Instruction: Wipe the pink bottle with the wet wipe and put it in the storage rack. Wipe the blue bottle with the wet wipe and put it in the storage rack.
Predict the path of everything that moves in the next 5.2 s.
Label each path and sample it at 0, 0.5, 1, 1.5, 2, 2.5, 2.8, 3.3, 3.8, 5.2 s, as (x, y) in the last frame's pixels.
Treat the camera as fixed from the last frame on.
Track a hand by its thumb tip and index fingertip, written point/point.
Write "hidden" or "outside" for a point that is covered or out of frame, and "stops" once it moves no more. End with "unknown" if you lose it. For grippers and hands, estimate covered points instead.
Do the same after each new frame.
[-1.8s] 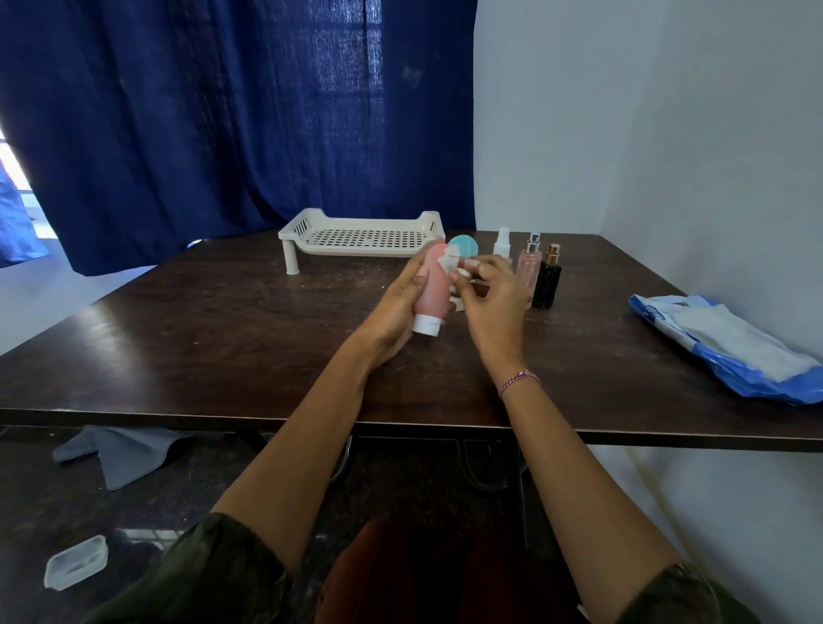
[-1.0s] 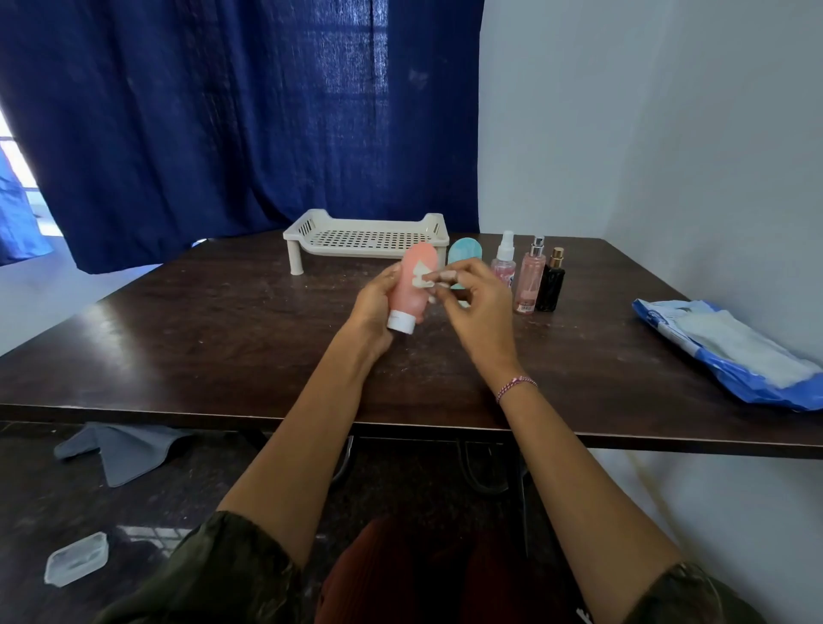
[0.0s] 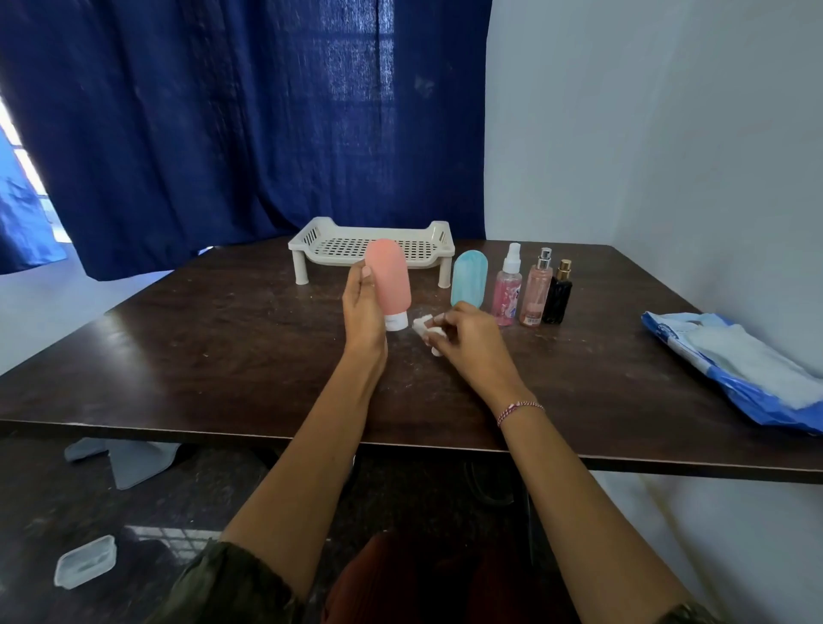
pink squeeze bottle with white cap: (390, 282) (395, 291) (356, 226) (325, 223) (321, 230) (320, 230) (319, 216) (317, 224) stops
blue squeeze bottle with white cap: (468, 282) (468, 282) (468, 282) (468, 282) (468, 282) (468, 282) (468, 282) (468, 282) (468, 281) (416, 288)
crumpled white wet wipe: (427, 329) (419, 353) stops
left hand: (365, 271)/(366, 258) (375, 273)/(386, 265) (332, 217)/(335, 206) (298, 226)/(301, 211) (299, 235)/(301, 216) (299, 231)/(291, 209) (318, 218)/(311, 197) (425, 237)/(424, 219) (459, 273)/(459, 254) (404, 267)/(409, 250)
right hand: (426, 333)/(430, 318) (411, 284)/(421, 271) (359, 217)/(370, 211) (327, 217)/(338, 211) (324, 228)/(334, 219) (329, 239)/(342, 222) (345, 224)/(355, 205) (444, 209)/(441, 200) (488, 269)/(483, 245) (417, 352)/(412, 333)

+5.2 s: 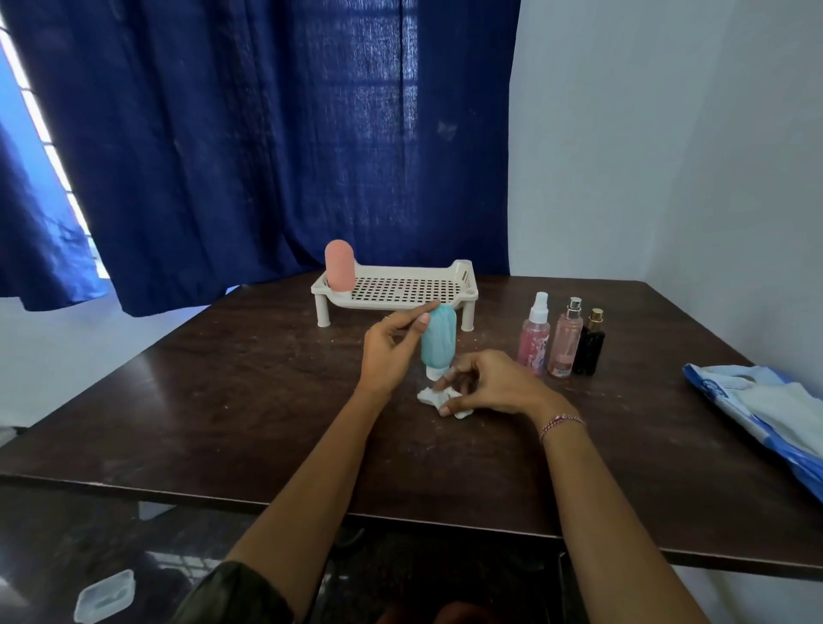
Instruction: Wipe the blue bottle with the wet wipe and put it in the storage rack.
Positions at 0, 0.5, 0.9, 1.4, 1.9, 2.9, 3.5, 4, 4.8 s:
crumpled white wet wipe: (441, 399) (472, 317) (465, 317) (453, 309) (457, 311) (444, 324) (445, 334) (446, 332) (439, 353)
left hand: (426, 319)/(432, 300) (429, 318)/(433, 301) (435, 320)/(444, 304) (435, 323)/(449, 305) (436, 324)/(451, 308) (443, 327)/(454, 306) (443, 322)/(448, 305) (445, 324)/(451, 304) (438, 316)/(446, 306)
right hand: (439, 409)/(434, 386) (471, 321)/(476, 302) (467, 318)/(474, 305) (455, 317)/(463, 307) (460, 316)/(463, 301) (446, 340)/(450, 324) (445, 351)/(448, 334) (447, 346)/(451, 332) (438, 363)/(440, 351)

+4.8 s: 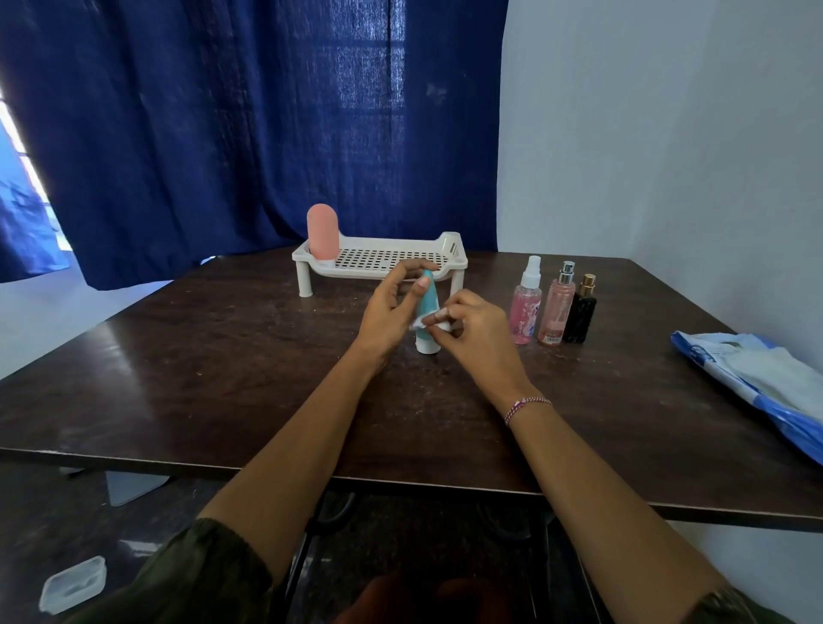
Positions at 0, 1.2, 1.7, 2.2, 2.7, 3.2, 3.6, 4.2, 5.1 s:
crumpled white wet wipe: (427, 322) (423, 332) (419, 324) (425, 301) (433, 306) (410, 313) (425, 301) (430, 322) (434, 343)
left hand: (428, 277)/(436, 268) (403, 276)/(428, 272) (404, 277)/(429, 272) (406, 281)/(431, 274) (407, 282)/(432, 275) (404, 281)/(428, 272) (406, 282)/(429, 275) (415, 275)/(427, 262) (408, 275)/(418, 262)
right hand: (428, 327)/(430, 316) (428, 334)/(426, 323) (427, 329)/(425, 319) (434, 307)/(433, 294) (443, 310)/(440, 298) (424, 340)/(414, 320) (432, 305)/(433, 294) (438, 322)/(437, 314) (434, 343)/(431, 332)

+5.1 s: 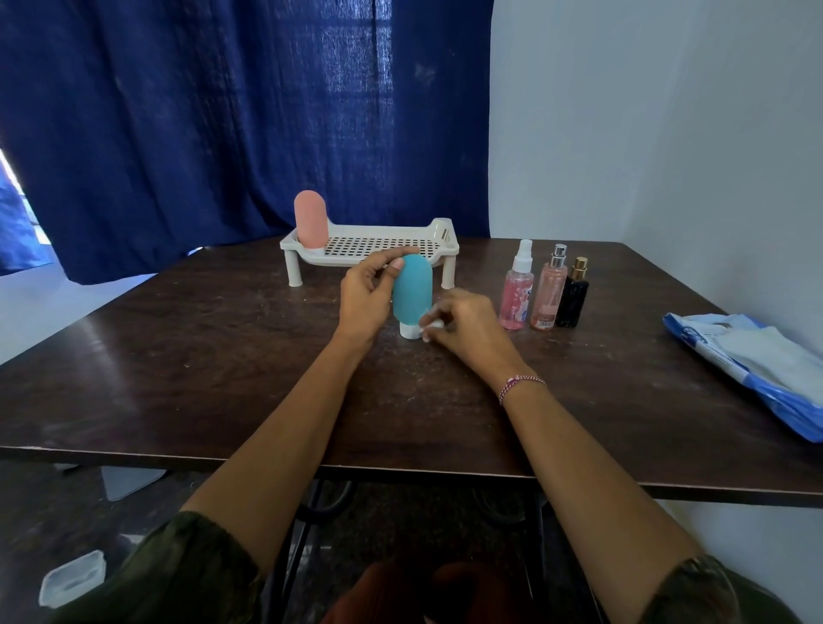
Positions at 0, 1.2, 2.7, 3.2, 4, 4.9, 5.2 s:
blue squeeze bottle with white cap: (411, 295) (415, 296) (420, 298) (420, 296) (398, 283) (389, 273) (389, 273)
crumpled white wet wipe: (426, 329) (423, 333) (441, 284) (432, 315) (407, 316) (413, 299) (421, 300)
left hand: (398, 261)/(408, 248) (403, 261)/(414, 251) (409, 263)/(421, 250) (420, 265)/(413, 242) (386, 260)/(382, 238) (365, 252)/(376, 233) (367, 253)/(377, 237)
right hand: (426, 330)/(423, 319) (430, 330)/(427, 320) (446, 290)/(447, 274) (432, 324)/(431, 310) (419, 317)/(413, 304) (417, 297)/(416, 286) (422, 297)/(421, 285)

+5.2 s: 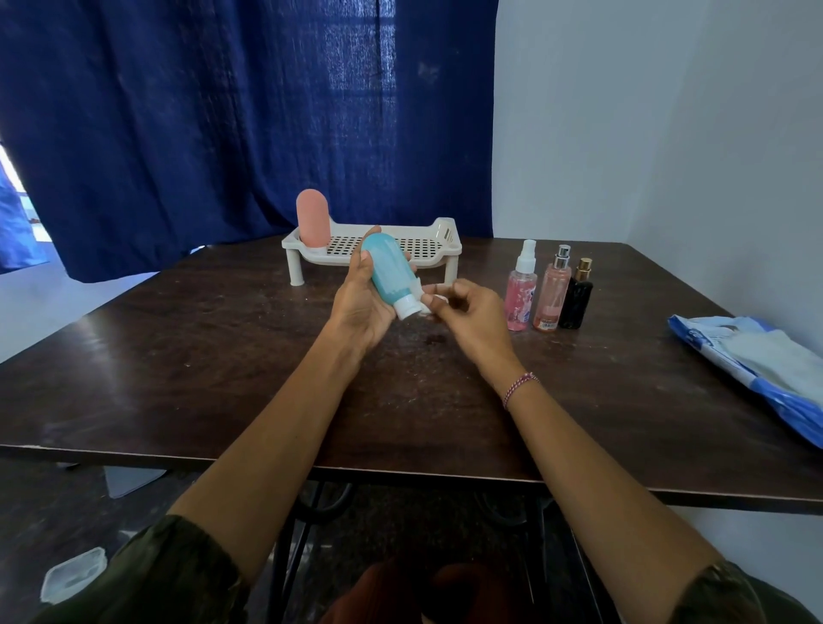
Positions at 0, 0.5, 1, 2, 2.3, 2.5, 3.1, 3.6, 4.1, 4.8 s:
blue squeeze bottle with white cap: (391, 273) (377, 269) (387, 272) (409, 289) (417, 303) (416, 304) (418, 305) (421, 307) stops
crumpled white wet wipe: (423, 300) (418, 296) (419, 286) (405, 311) (413, 292) (412, 294) (414, 293) (425, 283) (430, 279) (430, 278)
left hand: (369, 253)/(379, 236) (350, 252)/(358, 234) (368, 255)/(377, 237) (401, 263)/(419, 238) (413, 270)/(434, 243) (410, 275)/(430, 247) (415, 279)/(435, 249) (421, 283)/(448, 259) (422, 285)/(446, 266) (426, 287)/(448, 273)
right hand: (424, 297)/(423, 285) (419, 305)/(421, 288) (429, 286)/(431, 265) (413, 314)/(411, 300) (422, 299)/(424, 285) (422, 300)/(424, 286) (424, 299)/(427, 284) (439, 286)/(443, 274) stops

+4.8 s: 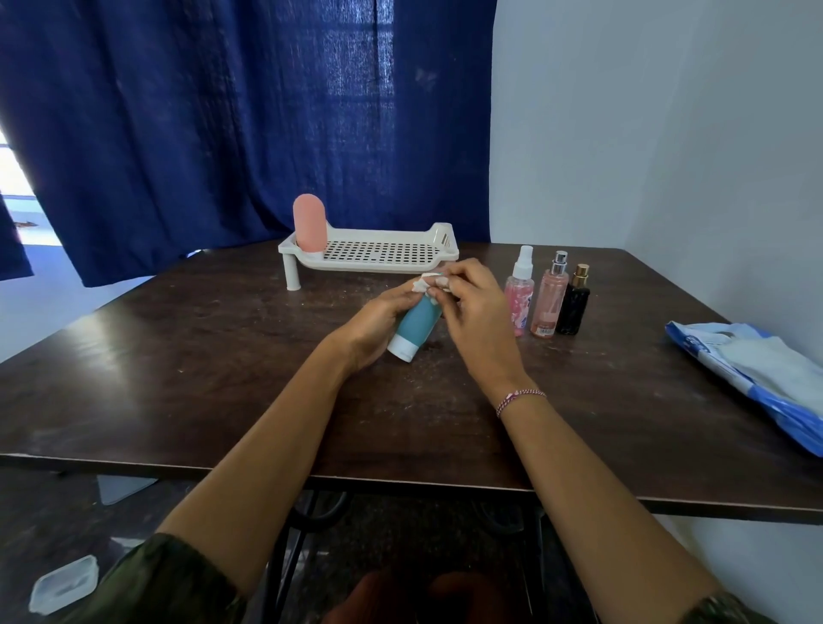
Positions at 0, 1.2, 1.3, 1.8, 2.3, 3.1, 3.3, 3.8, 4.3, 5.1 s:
blue squeeze bottle with white cap: (418, 318) (416, 309) (420, 311) (415, 304) (414, 302) (407, 293) (409, 297) (399, 286) (405, 306) (378, 292)
crumpled white wet wipe: (427, 283) (417, 286) (432, 278) (446, 273) (443, 276) (420, 286) (432, 278) (402, 300) (430, 277) (399, 304)
left hand: (423, 292)/(445, 279) (413, 282)/(436, 264) (414, 281)/(437, 268) (406, 272)/(427, 263) (405, 272)/(422, 263) (393, 266)/(410, 256) (396, 268)/(412, 259) (384, 265)/(400, 253) (400, 277)/(417, 273) (364, 267)/(371, 249)
right hand: (438, 289)/(438, 276) (433, 292)/(436, 281) (444, 284)/(446, 272) (449, 278)/(453, 264) (448, 277)/(454, 263) (429, 290)/(434, 274) (437, 283)/(443, 267) (414, 303)/(415, 285) (436, 282)/(441, 267) (403, 315)/(405, 295)

